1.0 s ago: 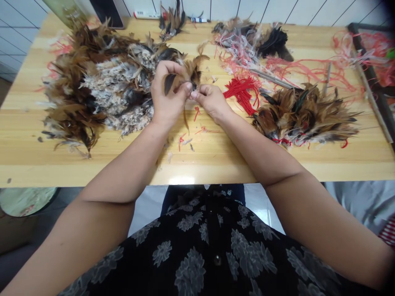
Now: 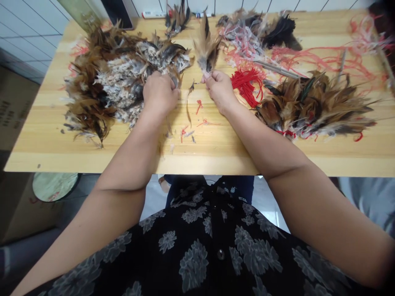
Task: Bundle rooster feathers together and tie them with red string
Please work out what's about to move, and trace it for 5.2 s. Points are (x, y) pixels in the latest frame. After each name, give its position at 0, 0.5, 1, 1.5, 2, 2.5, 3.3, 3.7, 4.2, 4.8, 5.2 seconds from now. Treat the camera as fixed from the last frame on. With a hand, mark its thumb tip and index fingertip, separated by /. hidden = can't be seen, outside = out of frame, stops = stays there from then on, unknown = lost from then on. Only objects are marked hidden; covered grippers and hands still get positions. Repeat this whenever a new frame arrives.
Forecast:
small bunch of brown and black rooster feathers: (207, 53) (201, 57) (195, 64) (219, 48) (213, 53) (208, 54) (210, 54) (207, 55) (198, 60) (195, 63) (192, 67)
left hand: (180, 94)/(174, 92) (195, 75)/(178, 82) (197, 81)/(183, 84) (189, 77)/(179, 80) (199, 82)/(184, 84) (191, 75)/(183, 72) (201, 95)/(193, 88) (192, 74)/(181, 71) (200, 77)/(181, 68) (202, 79)/(187, 86) (203, 86)/(189, 88)
right hand: (202, 70)/(203, 81) (195, 75)/(196, 87) (188, 81)/(195, 92) (207, 68)/(209, 76) (208, 67)/(206, 81) (202, 68)/(204, 83) (205, 71)/(204, 81) (204, 70)/(204, 83) (186, 75)/(194, 89) (188, 82)/(193, 94) (182, 90)/(195, 97)

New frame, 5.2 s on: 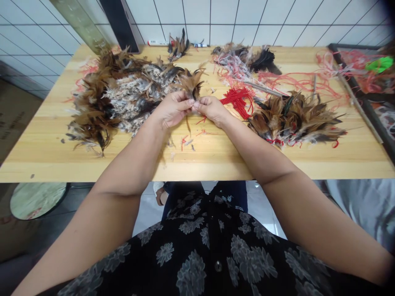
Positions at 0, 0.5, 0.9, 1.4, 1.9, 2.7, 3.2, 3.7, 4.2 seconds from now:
small bunch of brown and black rooster feathers: (191, 86) (188, 86) (187, 84) (177, 82) (180, 82) (183, 86) (191, 81) (203, 74) hidden
left hand: (201, 100)/(188, 102) (202, 94)/(187, 103) (200, 95)/(187, 101) (190, 90)/(185, 93) (194, 92)/(186, 98) (199, 99)/(185, 102) (197, 95)/(185, 94) (160, 75)/(153, 75) (167, 77)/(158, 73)
right hand: (182, 104)/(193, 110) (186, 104)/(192, 109) (178, 101)/(191, 108) (179, 95)/(192, 104) (185, 100)/(192, 105) (181, 105)/(193, 109) (185, 97)/(193, 103) (196, 89)/(198, 99) unknown

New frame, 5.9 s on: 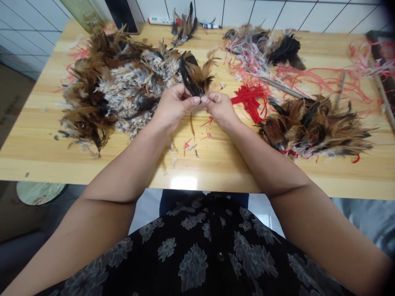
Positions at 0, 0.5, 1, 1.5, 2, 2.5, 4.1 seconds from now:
small bunch of brown and black rooster feathers: (198, 76) (197, 80) (217, 63) (213, 63) (209, 64) (197, 76) (193, 81)
right hand: (191, 96)/(203, 106) (192, 99)/(200, 107) (205, 82)/(208, 93) (204, 75)/(205, 91) (202, 80)/(199, 94) (196, 91)/(197, 102) (197, 94)/(198, 103)

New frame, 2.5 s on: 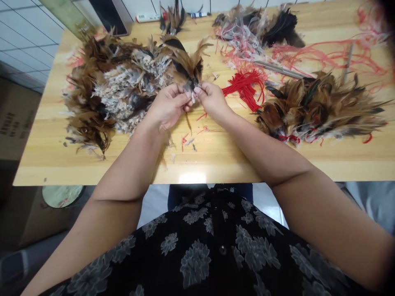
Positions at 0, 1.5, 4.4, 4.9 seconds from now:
small bunch of brown and black rooster feathers: (188, 69) (184, 74) (185, 74) (182, 80)
left hand: (198, 89)/(184, 95) (200, 93)/(190, 94) (194, 96)/(190, 95) (196, 103)/(184, 100)
right hand: (190, 85)/(192, 96) (191, 88)/(193, 98) (178, 93)/(195, 105) (189, 99)/(194, 105)

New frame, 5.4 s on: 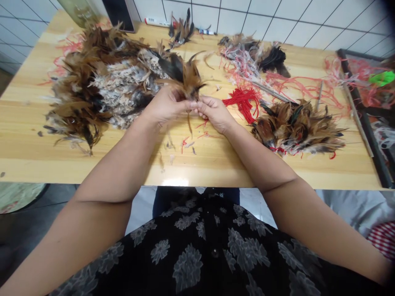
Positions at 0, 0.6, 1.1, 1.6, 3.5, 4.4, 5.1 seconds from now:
small bunch of brown and black rooster feathers: (186, 79) (179, 74) (179, 75) (180, 76) (191, 78) (202, 77) (199, 75)
left hand: (205, 104)/(195, 102) (198, 89)/(188, 90) (201, 94)/(190, 93) (201, 95)/(189, 95) (200, 92)/(189, 99) (206, 92)/(192, 91) (207, 98)/(196, 92)

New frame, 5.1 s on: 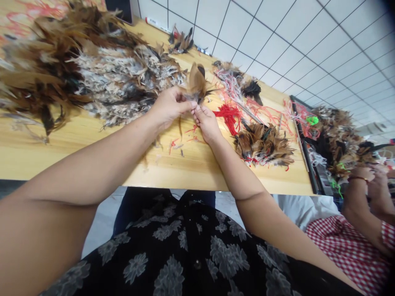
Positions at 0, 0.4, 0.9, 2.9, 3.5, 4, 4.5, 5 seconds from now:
small bunch of brown and black rooster feathers: (196, 85) (200, 86) (196, 88) (201, 90) (202, 91) (195, 93) (181, 81) (180, 81)
right hand: (189, 101)/(193, 112) (192, 91)/(195, 111) (188, 97)/(192, 113) (181, 99)/(189, 116) (182, 104)/(189, 116) (182, 109)/(186, 118) (180, 106)/(182, 113) (184, 102)/(184, 110)

